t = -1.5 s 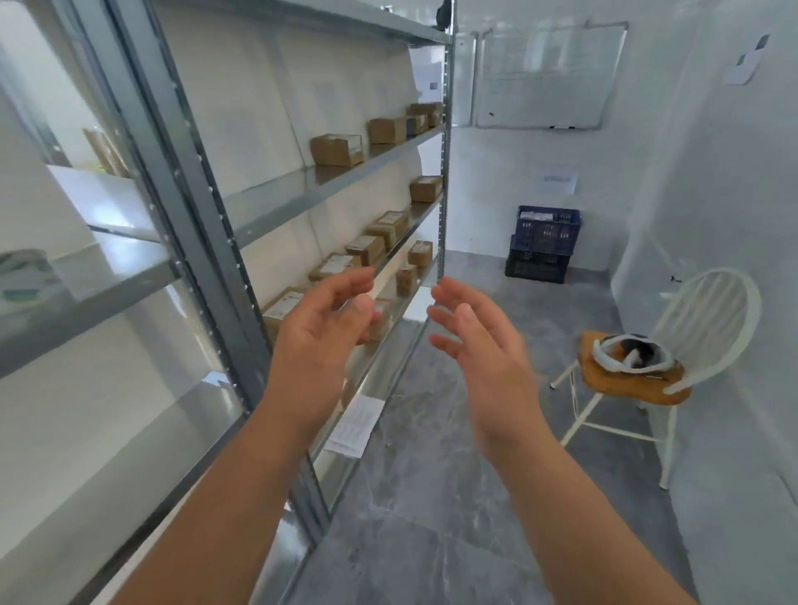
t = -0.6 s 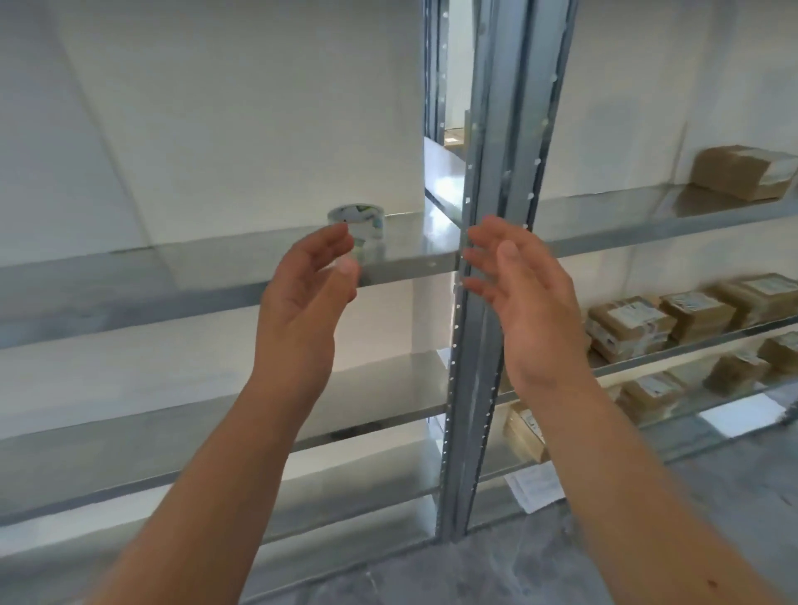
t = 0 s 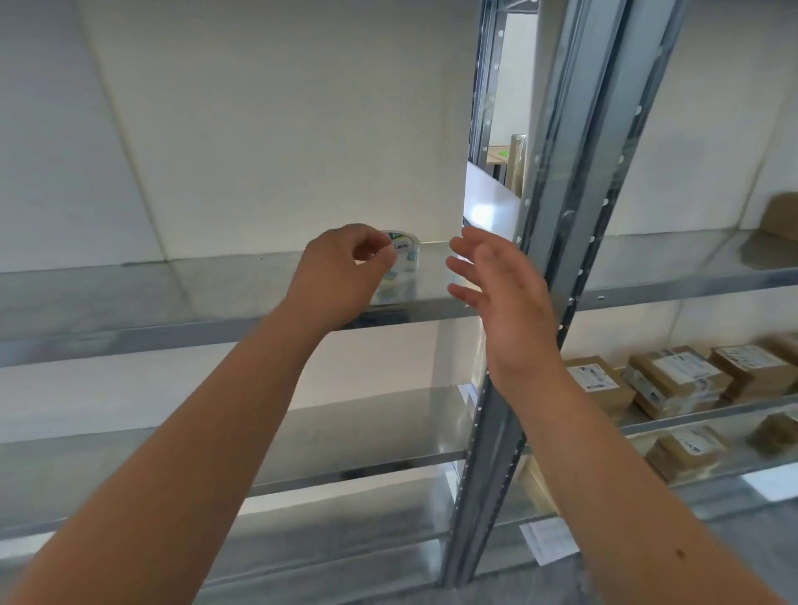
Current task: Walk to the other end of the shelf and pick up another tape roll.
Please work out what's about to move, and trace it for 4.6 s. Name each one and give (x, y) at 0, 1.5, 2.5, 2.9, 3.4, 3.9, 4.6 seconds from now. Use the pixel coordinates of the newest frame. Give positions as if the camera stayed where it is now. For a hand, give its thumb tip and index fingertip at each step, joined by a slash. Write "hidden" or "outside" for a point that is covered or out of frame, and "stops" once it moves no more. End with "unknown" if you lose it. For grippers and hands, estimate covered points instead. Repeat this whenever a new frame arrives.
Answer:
clear printed tape roll: (399, 252) (379, 288) outside hidden hidden hidden hidden
left hand: (390, 248)/(395, 250) (375, 246)/(387, 265) unknown
right hand: (479, 246)/(464, 228) (435, 228)/(378, 262) outside unknown

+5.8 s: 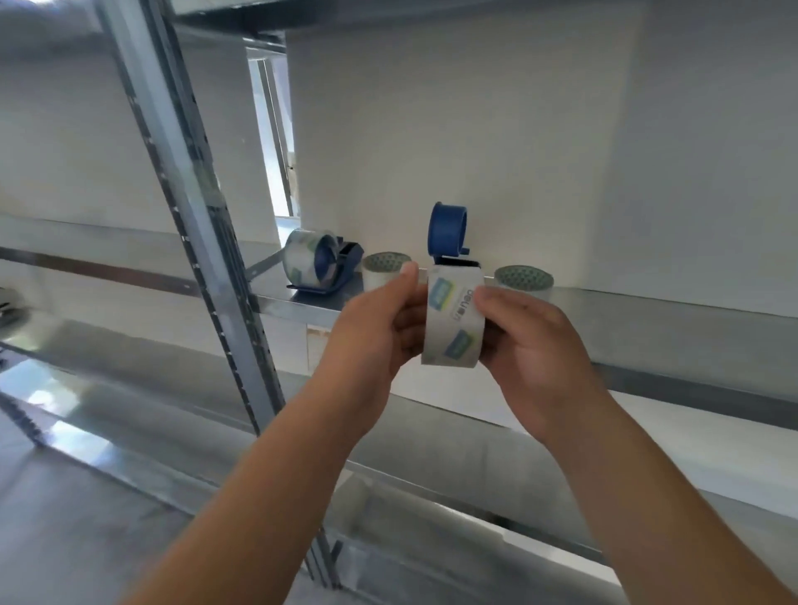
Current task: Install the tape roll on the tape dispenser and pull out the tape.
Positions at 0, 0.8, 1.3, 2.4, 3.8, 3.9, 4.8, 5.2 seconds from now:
clear printed tape roll: (453, 316) (492, 257) (465, 234) (429, 234) (425, 244) (423, 246) (432, 224) (434, 235)
blue tape dispenser: (450, 247) (450, 247) (450, 267) (437, 208) (436, 220) (438, 225) (439, 240) (450, 252)
left hand: (408, 268)/(449, 296) (407, 220)/(415, 217) (438, 199)/(451, 216) (443, 212)/(450, 239) (439, 238)/(457, 233) (439, 242)/(453, 231) (472, 216)/(450, 195) (477, 250)/(458, 234)
right hand: (479, 295)/(451, 291) (511, 244)/(500, 246) (488, 219)/(474, 222) (444, 266)/(440, 248) (475, 194)/(467, 208) (482, 198)/(475, 210) (498, 163)/(496, 184) (501, 177)/(502, 193)

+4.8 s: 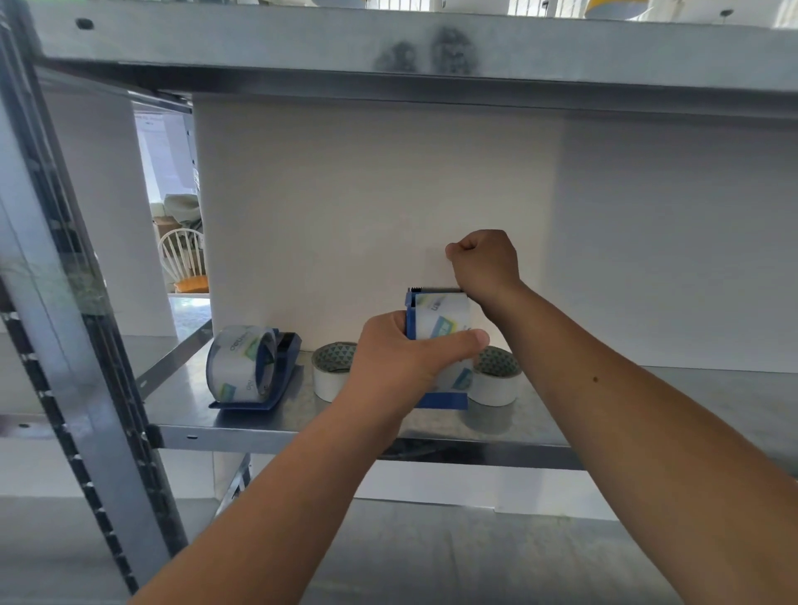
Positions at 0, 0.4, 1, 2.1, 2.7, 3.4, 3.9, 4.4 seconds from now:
clear printed tape roll: (444, 337) (441, 346) (420, 345) (394, 319) (407, 312) (418, 350) (434, 370) (432, 371)
blue tape dispenser: (435, 346) (443, 355) (433, 353) (439, 333) (437, 348) (423, 379) (433, 402) (431, 403)
left hand: (488, 327)/(468, 307) (495, 363)/(472, 346) (469, 343)/(440, 337) (435, 299)/(419, 301) (432, 257)/(430, 302) (420, 317)/(430, 337) (439, 341)/(437, 355) (442, 344)/(439, 358)
right hand: (454, 249)/(456, 269) (455, 261)/(458, 276) (452, 277)/(459, 281) (441, 308)/(416, 304) (445, 321)/(420, 322) (435, 368)/(415, 359) (481, 392)/(468, 401) (473, 387)/(458, 398)

